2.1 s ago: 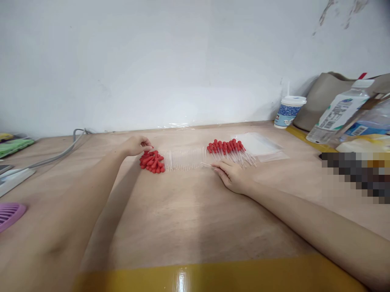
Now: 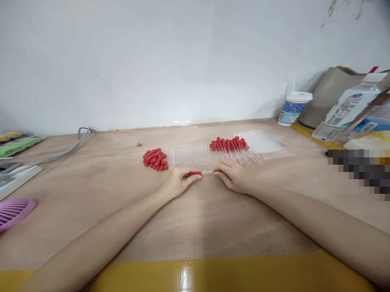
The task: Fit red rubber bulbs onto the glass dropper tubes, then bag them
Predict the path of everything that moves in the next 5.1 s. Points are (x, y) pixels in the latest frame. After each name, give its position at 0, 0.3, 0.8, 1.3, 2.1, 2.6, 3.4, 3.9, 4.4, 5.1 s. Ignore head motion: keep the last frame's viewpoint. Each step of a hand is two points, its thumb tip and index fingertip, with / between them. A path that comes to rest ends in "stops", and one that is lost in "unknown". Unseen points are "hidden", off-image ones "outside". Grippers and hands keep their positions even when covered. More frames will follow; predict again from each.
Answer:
glass dropper tube: (208, 173) (208, 174) (207, 176) (207, 176) (232, 142) hidden hidden hidden hidden hidden
red rubber bulb: (196, 174) (195, 175) (195, 177) (195, 177) (226, 134) (224, 143) hidden hidden hidden hidden
glass dropper tube: hidden hidden hidden hidden (208, 153) (208, 153) (207, 153) (208, 167) (208, 172) (209, 167)
red rubber bulb: hidden hidden hidden hidden hidden hidden hidden hidden (147, 152) (177, 151)
left hand: (201, 177)/(202, 173) (201, 179)/(201, 175) (202, 180)/(203, 177) (202, 180)/(203, 176) (199, 180)/(186, 185) (199, 180)/(186, 185) (199, 180)/(186, 185) (182, 163)/(183, 164) (153, 155)/(147, 158) (178, 153)/(175, 155)
right hand: (217, 173)/(215, 175) (214, 175)/(213, 178) (209, 175)/(213, 182) (209, 174)/(214, 184) (231, 144)/(232, 150) (229, 152)/(230, 156) (210, 156)/(212, 156) (217, 169)/(219, 170) (212, 174)/(216, 173) (215, 167)/(216, 169)

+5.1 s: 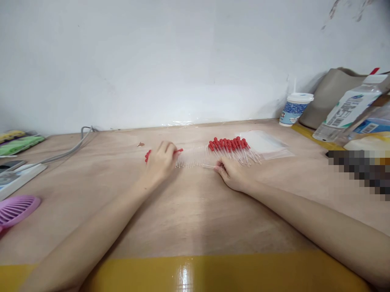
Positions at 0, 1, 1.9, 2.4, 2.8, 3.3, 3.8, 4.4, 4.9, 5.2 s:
glass dropper tube: (210, 166) (209, 172) (209, 172) (209, 174) (218, 160) (234, 143) hidden hidden hidden hidden
red rubber bulb: (179, 151) (199, 171) (197, 174) (198, 174) (208, 155) (229, 136) (231, 140) hidden hidden hidden
red rubber bulb: hidden (140, 162) (140, 162) (140, 162) (140, 161) (140, 161) (157, 162) (190, 162) (195, 170) (196, 168)
glass dropper tube: hidden hidden hidden hidden hidden hidden (206, 153) (206, 151) (209, 149) (210, 167)
left hand: (180, 152)/(177, 155) (201, 174)/(203, 175) (204, 177)/(205, 175) (204, 178)/(205, 175) (164, 147)/(164, 146) (143, 164)/(138, 162) unknown
right hand: (217, 167)/(217, 169) (214, 172)/(211, 175) (215, 172)/(214, 176) (211, 174)/(212, 179) (221, 163)/(221, 168) (233, 144)/(234, 149) (227, 147)/(231, 151) (208, 154)/(209, 151) (215, 155)/(214, 156) (220, 171)/(214, 169)

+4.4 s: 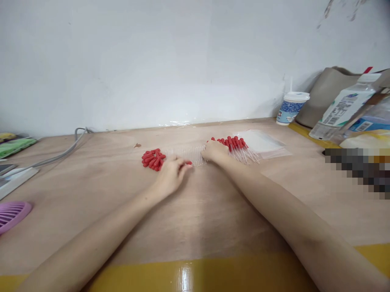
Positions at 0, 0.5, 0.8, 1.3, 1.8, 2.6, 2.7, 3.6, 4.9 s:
red rubber bulb: (187, 163) (193, 171) (194, 169) (195, 168) (197, 175) (197, 176) (198, 176) (198, 174) hidden
glass dropper tube: (204, 152) (207, 149) (208, 168) (207, 170) (209, 172) (209, 173) (209, 174) (207, 173) hidden
left hand: (187, 164)/(189, 164) (199, 173)/(196, 172) (200, 171)/(197, 170) (199, 171)/(200, 170) (201, 176)/(204, 174) (203, 177)/(204, 174) (203, 178)/(204, 175) (200, 176)/(207, 172) (198, 179)/(202, 179)
right hand: (206, 154)/(207, 151) (213, 155)/(212, 157) (218, 172)/(212, 170) (215, 173)/(211, 174) (217, 171)/(215, 172) (215, 173)/(214, 176) (214, 174)/(214, 177) (210, 175)/(213, 178) (216, 149)/(221, 153)

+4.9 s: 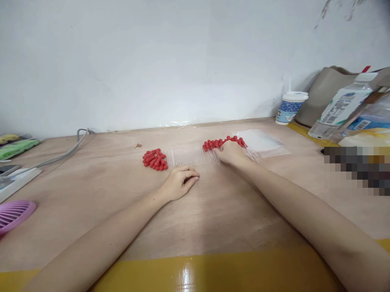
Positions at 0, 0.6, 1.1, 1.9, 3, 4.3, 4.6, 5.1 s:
glass dropper tube: (202, 155) (202, 154) (208, 155) (210, 171) (208, 168) (210, 174) (209, 175) (213, 169)
red rubber bulb: hidden hidden hidden (153, 156) (195, 170) (197, 175) (197, 176) (202, 170)
left hand: (198, 177)/(201, 178) (197, 177)/(201, 179) (168, 156)/(164, 158) (160, 156)/(157, 161) (201, 173)/(198, 171) (203, 178)/(204, 175) (204, 180)/(205, 176) (202, 176)/(200, 164)
right hand: (216, 148)/(221, 152) (203, 155)/(204, 153) (217, 158)/(213, 156) (221, 171)/(218, 172) (218, 170)/(212, 169) (217, 173)/(214, 176) (213, 175)/(212, 178) (217, 167)/(218, 170)

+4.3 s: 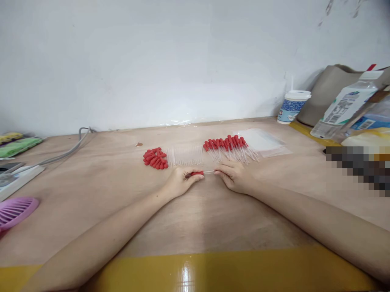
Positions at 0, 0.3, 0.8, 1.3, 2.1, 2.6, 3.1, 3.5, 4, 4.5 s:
glass dropper tube: hidden hidden hidden hidden (201, 155) (201, 153) (211, 149) (212, 161) stops
red rubber bulb: hidden hidden hidden hidden hidden hidden hidden hidden (155, 145) (166, 140)
left hand: (203, 177)/(204, 174) (204, 179)/(205, 176) (202, 175)/(201, 163) (202, 179)/(203, 180) (202, 179)/(204, 178) (202, 179)/(204, 179) (160, 147)/(162, 143) (154, 149)/(158, 147) (157, 151)/(157, 148) (167, 144)/(164, 131)
right hand: (217, 172)/(215, 175) (213, 174)/(212, 177) (217, 167)/(218, 170) (229, 144)/(231, 148) (224, 149)/(228, 153) (202, 153)/(204, 151) (215, 153)/(216, 152) (222, 165)/(215, 159) stops

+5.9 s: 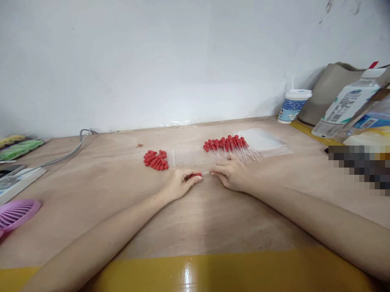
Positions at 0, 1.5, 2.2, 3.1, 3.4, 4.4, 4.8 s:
glass dropper tube: (207, 174) (215, 164) hidden hidden hidden hidden hidden
red rubber bulb: (196, 175) (205, 160) hidden hidden hidden hidden hidden
glass dropper tube: hidden hidden (200, 155) (204, 146) (215, 159) (214, 158) (211, 163)
red rubber bulb: hidden hidden hidden hidden hidden (163, 140) (188, 168)
left hand: (202, 178)/(204, 178) (197, 175)/(196, 163) (198, 177)/(199, 175) (183, 162)/(181, 164) (163, 149)/(164, 149) (164, 141)/(164, 141) (196, 168)/(191, 169)
right hand: (215, 172)/(212, 176) (220, 165)/(221, 170) (217, 149)/(223, 152) (208, 152)/(211, 151) (225, 162)/(218, 158) (224, 163)/(218, 161) (220, 165)/(216, 163)

